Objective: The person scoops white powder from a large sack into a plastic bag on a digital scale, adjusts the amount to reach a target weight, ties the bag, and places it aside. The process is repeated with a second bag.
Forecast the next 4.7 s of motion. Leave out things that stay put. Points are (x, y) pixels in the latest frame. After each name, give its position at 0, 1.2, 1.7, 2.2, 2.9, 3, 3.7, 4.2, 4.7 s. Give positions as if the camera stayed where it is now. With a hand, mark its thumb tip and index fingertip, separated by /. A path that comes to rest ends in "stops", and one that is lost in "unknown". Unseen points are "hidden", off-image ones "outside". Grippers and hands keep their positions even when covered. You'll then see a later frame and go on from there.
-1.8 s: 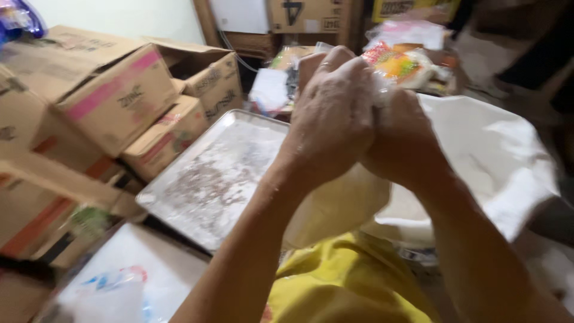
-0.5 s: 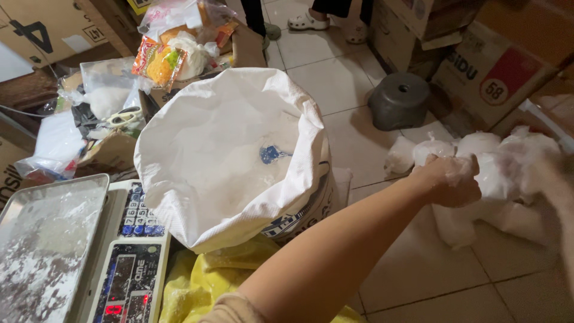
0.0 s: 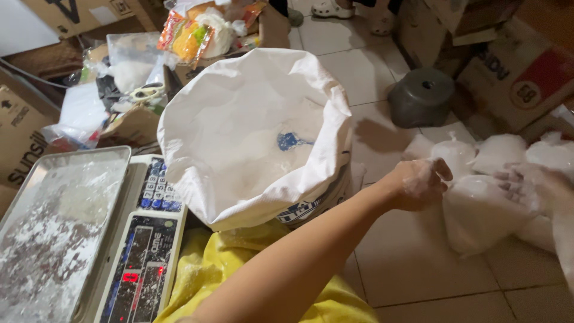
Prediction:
left hand: (443, 188)/(445, 177) (134, 225)/(126, 211) (186, 203)/(161, 186) (172, 168)/(142, 158) (184, 188)/(196, 181) (153, 185)/(167, 174) (244, 97)/(234, 81) (242, 99)/(260, 102) (211, 159)/(202, 131)
right hand: (507, 168)/(498, 167) (162, 210)/(155, 220) (217, 168)/(195, 173) (212, 158)/(204, 154) (207, 185)/(198, 186) (199, 190)/(189, 191) (246, 111)/(243, 128) (249, 117)/(246, 124) (240, 135)/(235, 140)

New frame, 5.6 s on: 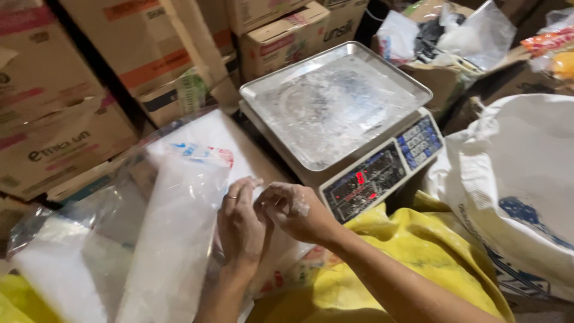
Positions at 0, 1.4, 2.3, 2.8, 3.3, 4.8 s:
empty clear plastic bag: hidden (213, 167) (447, 52) (515, 64) (502, 117) (489, 135)
left hand: (253, 199)/(254, 182) (194, 125)/(167, 119) (364, 108)/(341, 121) (418, 116)/(425, 130) (396, 126)/(405, 128) (509, 148)/(471, 164)
right hand: (266, 210)/(263, 201) (252, 134)/(259, 140) outside outside outside (465, 190)/(459, 179)

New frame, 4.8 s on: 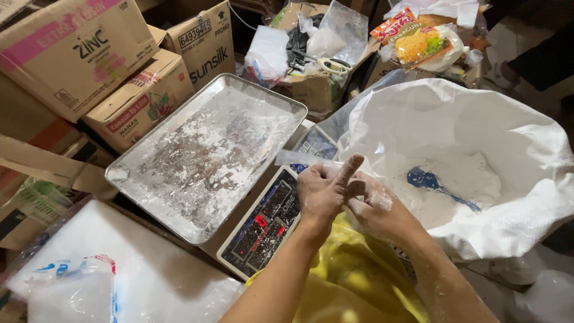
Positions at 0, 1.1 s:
empty clear plastic bag: (345, 144) (360, 164)
left hand: (359, 158)/(340, 178) (349, 161)/(361, 179)
right hand: (347, 200)/(340, 190) (398, 166)/(398, 162)

